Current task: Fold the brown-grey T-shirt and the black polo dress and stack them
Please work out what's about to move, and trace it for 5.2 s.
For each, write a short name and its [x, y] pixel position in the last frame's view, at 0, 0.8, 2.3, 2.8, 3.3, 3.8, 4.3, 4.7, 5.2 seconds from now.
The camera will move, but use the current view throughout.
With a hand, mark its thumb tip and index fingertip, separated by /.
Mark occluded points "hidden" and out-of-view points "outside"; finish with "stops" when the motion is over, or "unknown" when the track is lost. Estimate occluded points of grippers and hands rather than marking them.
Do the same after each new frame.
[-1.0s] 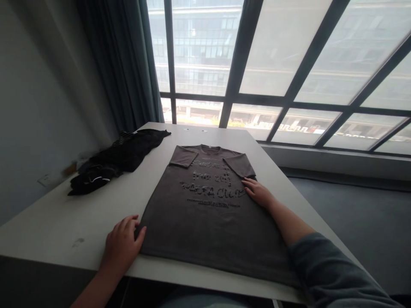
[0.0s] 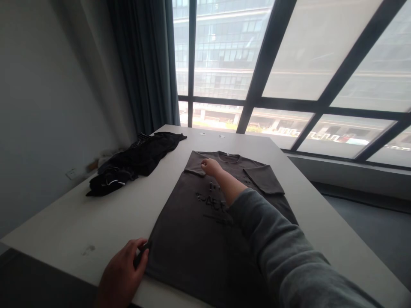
brown-grey T-shirt: [220, 208] [220, 210] [237, 214] [232, 211] [235, 212] [239, 211] stops
left hand: [144, 249]/[146, 243] [147, 249]/[143, 253] [195, 258]/[207, 238] [200, 273]/[210, 243] [199, 275]/[210, 245] [198, 273]/[209, 250] [179, 293]/[188, 295] [202, 287]/[207, 290] outside/[291, 303]
right hand: [203, 166]/[202, 166] [187, 164]/[188, 162] [205, 169]/[207, 164] [201, 163]/[206, 157] [204, 157]/[207, 153] [192, 203]/[192, 187] [195, 295]/[178, 263] [272, 233]/[260, 217] [295, 221]/[288, 210]

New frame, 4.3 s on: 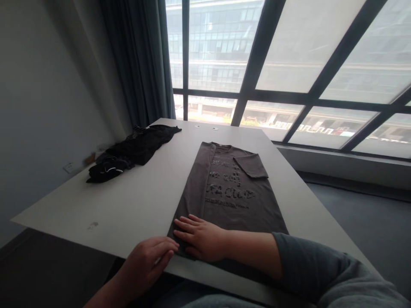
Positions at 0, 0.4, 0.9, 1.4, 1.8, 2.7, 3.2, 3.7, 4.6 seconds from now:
brown-grey T-shirt: [227, 195] [227, 195] [227, 195] [227, 195] [226, 197] [217, 192] stops
left hand: [171, 251]/[179, 254] [190, 247]/[194, 250] [262, 262]/[263, 258] [301, 277]/[314, 285] [301, 271]/[301, 273] [240, 245]/[240, 246] [216, 252]/[217, 252] [216, 260]/[219, 253] [202, 213]/[205, 198]
right hand: [185, 256]/[171, 234] [252, 208]/[244, 197] [276, 201]/[271, 192] [274, 192]/[270, 181] [260, 170]/[257, 166] [221, 159]/[222, 155] [222, 162]/[221, 160] [223, 169]/[221, 165] [224, 238]/[218, 212]

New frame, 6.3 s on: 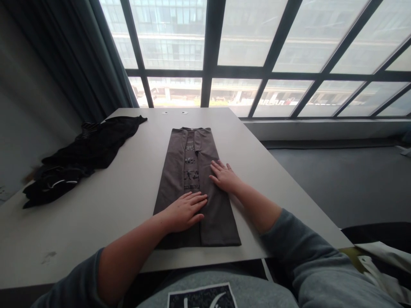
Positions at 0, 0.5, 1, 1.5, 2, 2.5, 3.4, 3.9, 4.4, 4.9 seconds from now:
brown-grey T-shirt: [192, 175] [192, 175] [192, 175] [192, 177] [192, 178] [192, 178] [193, 159] stops
left hand: [204, 217]/[209, 202] [201, 219]/[209, 203] [137, 243]/[146, 240] [150, 230]/[159, 225] [151, 226]/[165, 220] [158, 218]/[165, 217] [169, 164]/[168, 157] [186, 183]/[191, 174] [178, 175]/[177, 168] [171, 189]/[173, 180]
right hand: [210, 176]/[210, 165] [212, 176]/[214, 165] [240, 220]/[229, 219] [235, 235]/[218, 222] [230, 229]/[219, 225] [228, 215]/[219, 211] [216, 165]/[211, 161] [197, 181]/[193, 170] [199, 181]/[195, 171] [212, 188]/[208, 177]

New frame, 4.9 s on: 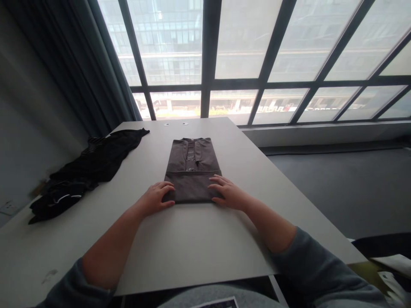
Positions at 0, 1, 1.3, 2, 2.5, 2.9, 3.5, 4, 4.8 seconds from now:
brown-grey T-shirt: [193, 169] [196, 185] [196, 188] [195, 194] [197, 201] [198, 199] stops
left hand: [173, 201]/[174, 191] [161, 231]/[164, 235] [162, 236]/[164, 241] [167, 168]/[167, 163] [173, 153]/[173, 151] [173, 150]/[171, 143] [169, 148]/[166, 145] [170, 151]/[168, 148] [169, 151]/[172, 146]
right hand: [214, 198]/[209, 187] [244, 221]/[235, 223] [247, 225]/[238, 228] [215, 161]/[212, 158] [207, 153]/[205, 150] [207, 148]/[206, 145] [209, 145]/[213, 141] [210, 147]/[212, 144] [211, 146]/[212, 145]

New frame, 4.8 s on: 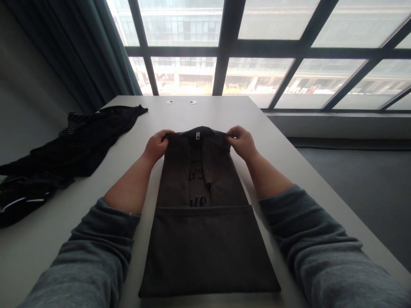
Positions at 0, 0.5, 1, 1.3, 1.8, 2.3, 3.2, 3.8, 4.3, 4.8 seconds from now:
brown-grey T-shirt: [202, 205] [202, 205] [202, 209] [204, 215] [203, 214] [203, 214] [203, 214] [204, 211] stops
left hand: [168, 140]/[173, 134] [170, 139]/[170, 137] [166, 145]/[166, 143] [165, 160]/[167, 160] [163, 188]/[166, 188] [159, 194]/[170, 187] [163, 163]/[165, 161] [179, 184]/[186, 167] [166, 184]/[178, 176] [164, 174]/[170, 170]
right hand: [227, 138]/[229, 136] [226, 138]/[231, 137] [231, 149]/[228, 145] [236, 166]/[231, 165] [239, 189]/[231, 188] [242, 188]/[227, 184] [234, 162]/[227, 159] [239, 178]/[232, 178] [244, 179]/[230, 177] [241, 176]/[231, 174]

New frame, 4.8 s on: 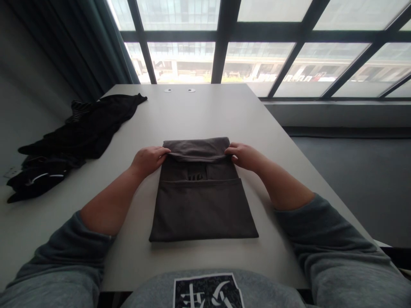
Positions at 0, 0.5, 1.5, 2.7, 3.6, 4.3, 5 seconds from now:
brown-grey T-shirt: [200, 186] [200, 187] [199, 188] [200, 188] [200, 185] [201, 182] [203, 207]
left hand: [166, 155]/[171, 152] [170, 163]/[171, 162] [171, 161]/[170, 162] [168, 154]/[167, 146] [173, 158]/[174, 149] [163, 160]/[159, 146] [149, 209]/[153, 214]
right hand: [234, 157]/[225, 155] [238, 161]/[227, 160] [208, 157]/[207, 144] [221, 157]/[229, 147] [226, 158]/[222, 149] [234, 163]/[232, 152] [249, 202]/[243, 205]

